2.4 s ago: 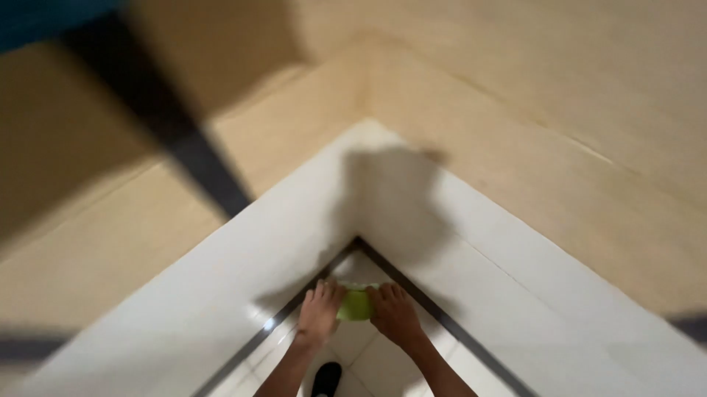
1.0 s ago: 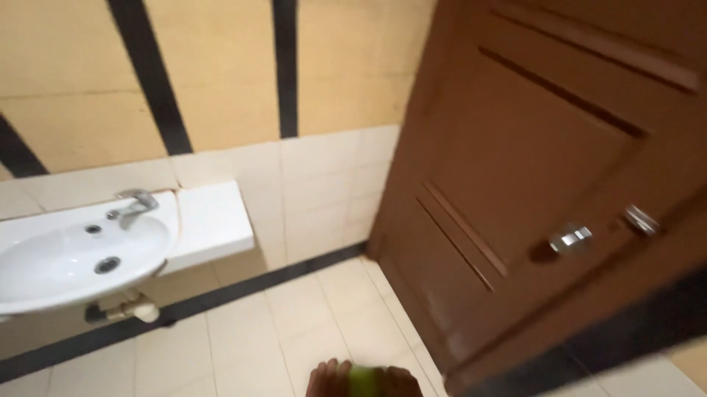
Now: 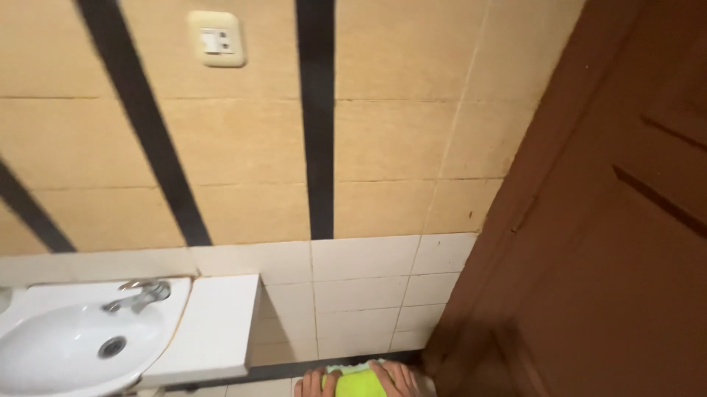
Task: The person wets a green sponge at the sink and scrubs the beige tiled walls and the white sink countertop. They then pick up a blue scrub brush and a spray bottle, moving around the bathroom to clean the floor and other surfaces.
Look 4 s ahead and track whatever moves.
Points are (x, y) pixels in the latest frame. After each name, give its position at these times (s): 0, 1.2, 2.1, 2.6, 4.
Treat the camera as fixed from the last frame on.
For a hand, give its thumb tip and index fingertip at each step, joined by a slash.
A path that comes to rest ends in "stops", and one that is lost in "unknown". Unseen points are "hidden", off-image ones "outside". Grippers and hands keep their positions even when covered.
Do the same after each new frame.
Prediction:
green sponge: (358, 384) (399, 223) (219, 341) (218, 332) (216, 340)
left hand: (339, 380)/(336, 368) (379, 234)/(383, 217) (202, 362)/(196, 329) (202, 342)/(205, 323) (199, 348)/(208, 334)
right hand: (379, 384)/(374, 365) (404, 231)/(403, 213) (243, 346)/(220, 320) (233, 340)/(215, 317) (230, 343)/(225, 325)

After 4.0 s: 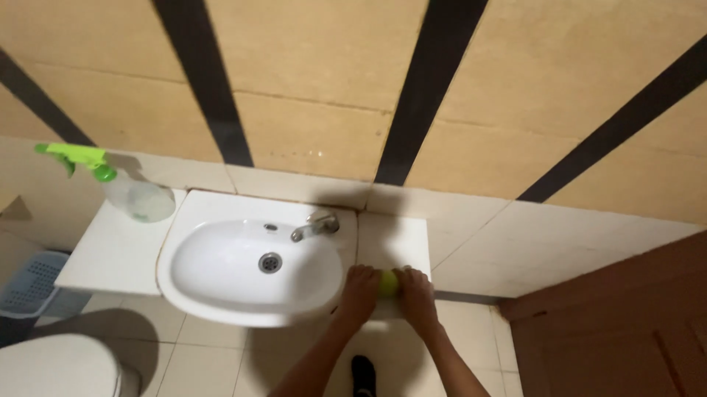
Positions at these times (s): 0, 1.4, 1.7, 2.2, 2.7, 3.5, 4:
green sponge: (388, 283) (398, 231) (396, 242) (368, 287) (338, 305) (310, 307) (207, 295)
left hand: (372, 289)/(380, 276) (383, 238)/(387, 232) (384, 242)/(389, 236) (355, 283)/(365, 274) (320, 306)/(331, 294) (291, 308)/(302, 293) (191, 295)/(205, 279)
right hand: (400, 289)/(394, 269) (409, 236)/(405, 220) (405, 250)/(402, 228) (373, 300)/(377, 274) (350, 315)/(347, 290) (324, 315)/(320, 292) (210, 308)/(219, 283)

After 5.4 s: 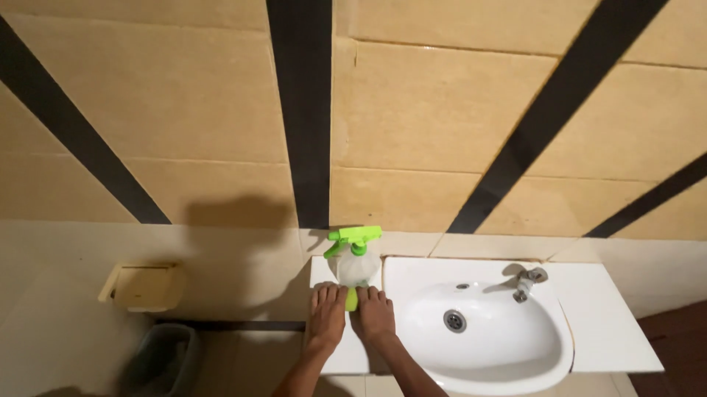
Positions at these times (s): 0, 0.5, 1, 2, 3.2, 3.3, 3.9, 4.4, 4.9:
green sponge: (351, 299) (347, 337) (365, 333) (444, 269) (349, 350) (356, 354) (487, 369) (543, 371) (591, 350)
left hand: (338, 304)/(343, 287) (327, 349)/(341, 324) (349, 346)/(351, 323) (433, 276)/(436, 260) (333, 360)/(341, 334) (342, 366)/(350, 342) (474, 381)/(473, 359) (533, 385)/(536, 360) (572, 359)/(570, 340)
right hand: (357, 310)/(359, 290) (357, 349)/(357, 323) (381, 338)/(364, 318) (459, 277)/(452, 257) (360, 361)/(358, 331) (367, 370)/(366, 339) (501, 382)/(495, 360) (555, 377)/(544, 355) (605, 362)/(589, 333)

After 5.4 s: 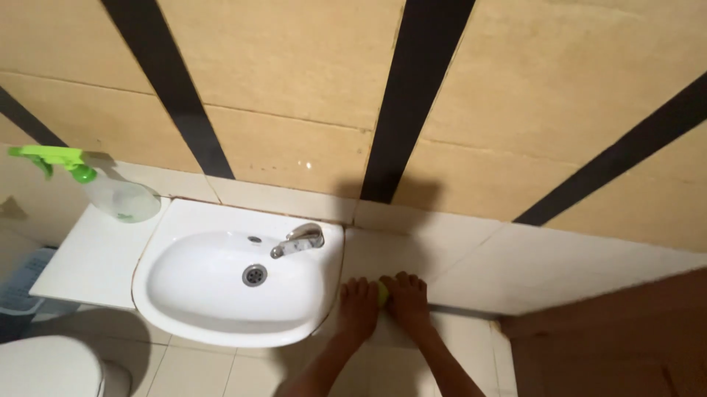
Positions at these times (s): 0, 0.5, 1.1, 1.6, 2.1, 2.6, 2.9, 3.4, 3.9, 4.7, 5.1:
green sponge: (382, 293) (388, 304) (387, 293) (384, 251) (386, 243) (384, 278) (382, 293) (380, 251) (376, 280) (273, 336) (205, 325)
left hand: (372, 303)/(372, 285) (373, 319)/(376, 293) (369, 299)/(382, 274) (371, 260)/(379, 238) (373, 253)/(381, 234) (373, 287)/(379, 263) (366, 305)/(376, 277) (361, 257)/(374, 238) (365, 285)/(369, 268) (249, 349)/(265, 330) (185, 363)/(193, 345)
right hand: (390, 297)/(383, 278) (398, 307)/(392, 292) (404, 300)/(394, 277) (397, 256)/(390, 239) (395, 248)/(391, 235) (397, 279)/(390, 260) (394, 299)/(389, 279) (392, 257)/(389, 244) (388, 282)/(386, 272) (293, 345)/(289, 316) (225, 330)/(220, 307)

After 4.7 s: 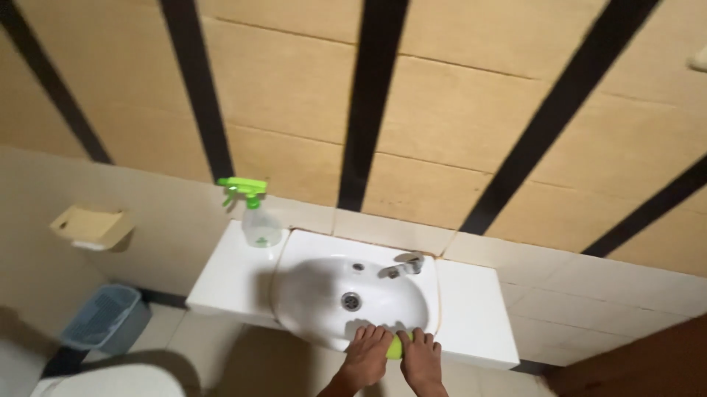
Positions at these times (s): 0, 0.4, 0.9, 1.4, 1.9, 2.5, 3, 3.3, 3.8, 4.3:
green sponge: (394, 346) (328, 334) (285, 321) (234, 294) (215, 264) (220, 258) (210, 283) (215, 276) (221, 258) (215, 269)
left hand: (378, 356)/(389, 339) (322, 368)/(329, 352) (291, 385)/(298, 369) (233, 311)/(244, 300) (221, 280)/(240, 268) (225, 274)/(240, 260) (213, 300)/(231, 288) (220, 288)/(238, 276) (227, 275)/(241, 259) (222, 284)/(236, 268)
right hand: (410, 355)/(402, 330) (345, 343)/(338, 322) (299, 326)/(297, 313) (258, 306)/(256, 289) (243, 286)/(248, 265) (248, 278)/(253, 261) (241, 308)/(242, 287) (248, 296)/(247, 276) (247, 277)/(254, 258) (245, 283)/(249, 265)

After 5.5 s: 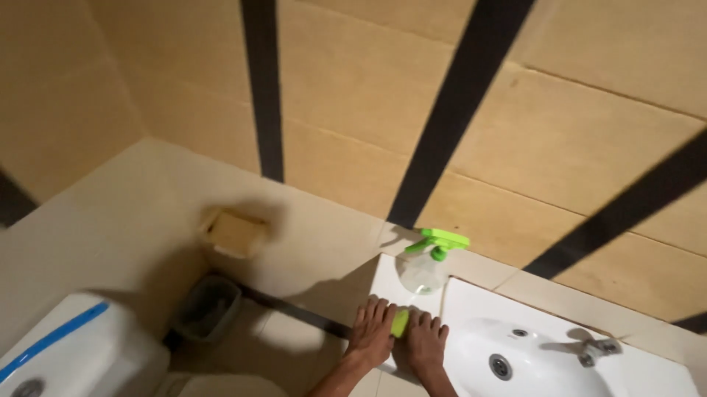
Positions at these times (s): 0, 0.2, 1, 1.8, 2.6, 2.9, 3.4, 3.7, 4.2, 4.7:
blue long-handled scrub brush: (35, 348) (35, 348) (35, 348) (42, 366) (289, 292) (448, 377) outside outside outside outside
left hand: (391, 341)/(393, 306) (385, 340)/(382, 299) (147, 378)/(114, 358) outside/(8, 396) (279, 313)/(280, 276) (422, 388)/(439, 353) outside outside outside outside
right hand: (396, 338)/(412, 310) (394, 336)/(414, 313) (155, 356)/(145, 329) (81, 347)/(78, 336) (302, 311)/(309, 303) outside/(464, 394) outside outside outside outside

